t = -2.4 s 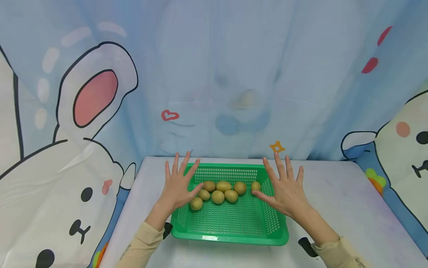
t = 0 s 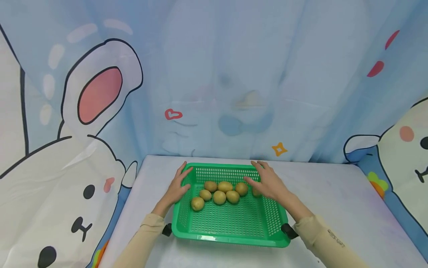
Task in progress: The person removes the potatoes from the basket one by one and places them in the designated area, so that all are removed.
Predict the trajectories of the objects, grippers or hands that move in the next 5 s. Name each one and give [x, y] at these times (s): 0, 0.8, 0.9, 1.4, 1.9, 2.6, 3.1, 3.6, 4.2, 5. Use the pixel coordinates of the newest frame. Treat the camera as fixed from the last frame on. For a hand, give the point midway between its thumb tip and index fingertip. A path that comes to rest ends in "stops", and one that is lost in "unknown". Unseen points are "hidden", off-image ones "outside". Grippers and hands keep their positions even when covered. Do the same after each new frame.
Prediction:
small yellow potato: [256, 191] [256, 191] [256, 191] [256, 191] [251, 191] [250, 192] [249, 191] [259, 176] [291, 168] [307, 194]
right hand: [259, 168] [261, 176] [261, 177] [264, 182] [265, 186] [263, 186] [262, 187] [271, 171] [302, 164] [316, 188]

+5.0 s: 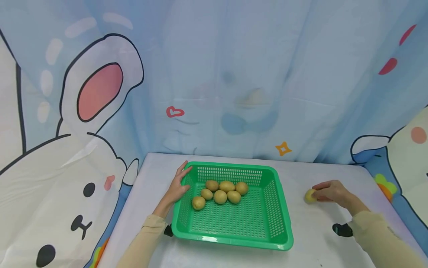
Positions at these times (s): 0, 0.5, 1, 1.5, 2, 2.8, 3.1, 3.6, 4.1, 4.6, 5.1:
small yellow potato: [311, 196] [310, 197] [322, 206] stops
brownish potato: [241, 188] [241, 188] [241, 188] [241, 188] [241, 188] [241, 188] [241, 189] [241, 189] [242, 186] [248, 175] [267, 165]
right hand: [321, 190] [319, 185] [309, 166] [277, 159] [255, 168] [254, 183] [254, 182] [254, 183] [256, 179] [262, 169] [281, 159]

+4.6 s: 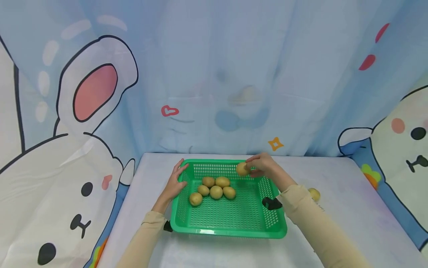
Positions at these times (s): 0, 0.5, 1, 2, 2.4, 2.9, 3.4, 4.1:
brownish potato: [243, 169] [260, 158] [291, 163] [327, 187] [326, 193] stops
right hand: [256, 163] [274, 153] [302, 158] [340, 183] [340, 189] [347, 186] unknown

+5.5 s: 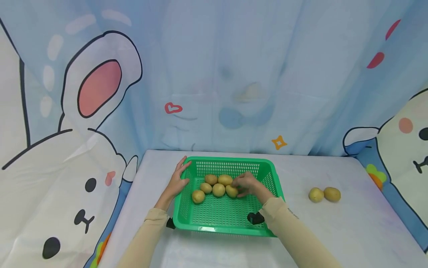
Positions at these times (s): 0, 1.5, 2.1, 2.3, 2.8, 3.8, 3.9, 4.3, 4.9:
small oval potato: [231, 191] [273, 160] [299, 168] [303, 172] [301, 178] [293, 184] stops
right hand: [243, 183] [282, 153] [308, 161] [313, 165] [311, 172] [317, 164] [317, 161] [300, 151] [265, 157]

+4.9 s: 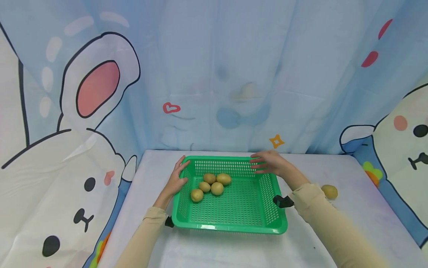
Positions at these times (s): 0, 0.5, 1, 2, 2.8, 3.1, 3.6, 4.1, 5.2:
long yellow potato: [224, 179] [224, 179] [224, 179] [224, 179] [234, 172] [240, 165] [259, 156] [284, 157] [320, 185]
right hand: [263, 155] [249, 165] [241, 173] [238, 175] [249, 169] [256, 163] [276, 154] [299, 155] [336, 182]

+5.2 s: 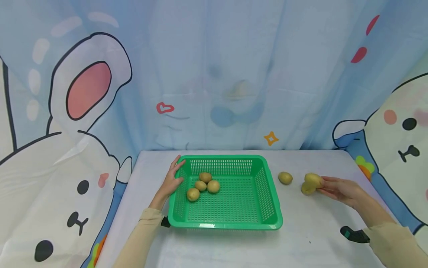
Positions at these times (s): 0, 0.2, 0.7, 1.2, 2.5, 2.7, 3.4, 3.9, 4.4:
long yellow potato: [314, 180] [311, 188] [310, 197] [307, 200] stops
right hand: [329, 177] [329, 184] [325, 193] [321, 196] [298, 159] [286, 156] [251, 161] [236, 171] [228, 180]

